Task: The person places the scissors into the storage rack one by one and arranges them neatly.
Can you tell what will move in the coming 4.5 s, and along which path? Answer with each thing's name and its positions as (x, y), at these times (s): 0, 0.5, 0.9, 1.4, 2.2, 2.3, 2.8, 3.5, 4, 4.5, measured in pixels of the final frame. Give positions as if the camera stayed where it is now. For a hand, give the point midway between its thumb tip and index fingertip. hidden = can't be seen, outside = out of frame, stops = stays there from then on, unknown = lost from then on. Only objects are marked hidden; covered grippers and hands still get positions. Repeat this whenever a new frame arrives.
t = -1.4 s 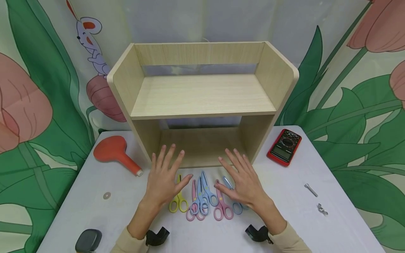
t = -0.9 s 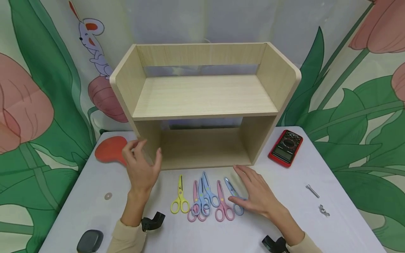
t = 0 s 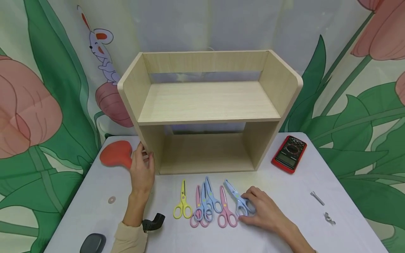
blue scissors: (238, 200) (221, 181) (197, 152) (168, 111) (155, 106) stops
right hand: (242, 209) (226, 194) (202, 166) (170, 122) (153, 112) (153, 112) (165, 116) (205, 179) (208, 209) (211, 213)

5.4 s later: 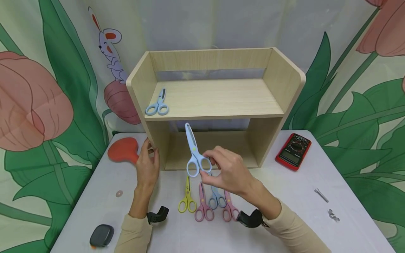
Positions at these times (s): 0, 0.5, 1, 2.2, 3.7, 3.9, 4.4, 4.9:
blue scissors: (196, 153) (185, 106) (181, 103) stops
yellow scissors: (187, 197) (187, 197) (187, 197) (187, 197) (183, 196) (185, 190) (188, 173) (203, 124)
right hand: (205, 165) (192, 116) (187, 108) (194, 172) (194, 202) (194, 196) (199, 180) (215, 135)

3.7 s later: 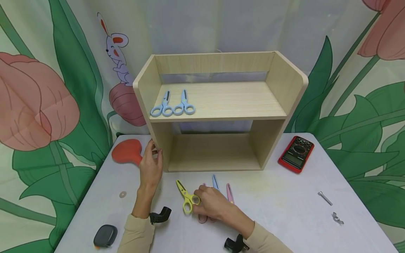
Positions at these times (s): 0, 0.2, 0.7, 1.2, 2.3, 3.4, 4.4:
yellow scissors: (187, 197) (188, 191) (192, 173) (207, 125) (205, 103) stops
right hand: (197, 203) (197, 196) (203, 180) (219, 135) (213, 110) (226, 184) (236, 208)

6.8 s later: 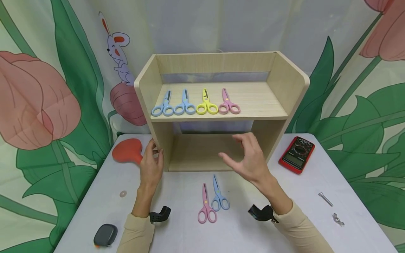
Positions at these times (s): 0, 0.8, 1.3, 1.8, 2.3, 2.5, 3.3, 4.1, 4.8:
blue scissors: (218, 195) (218, 194) (221, 191) (220, 191) (222, 175) (225, 164) (250, 100) (248, 103) (248, 103)
right hand: (229, 148) (218, 200) (223, 198) (224, 200) (225, 187) (229, 176) (253, 107) (253, 115) (219, 177)

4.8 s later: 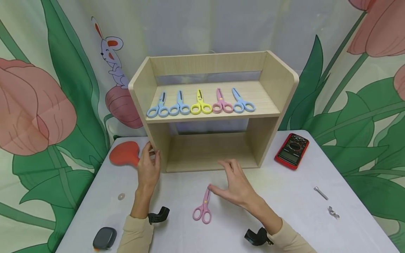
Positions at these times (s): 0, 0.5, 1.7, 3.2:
pink scissors: (205, 206) (205, 204) (212, 177) (261, 100)
right hand: (216, 176) (206, 205) (217, 189) (262, 103)

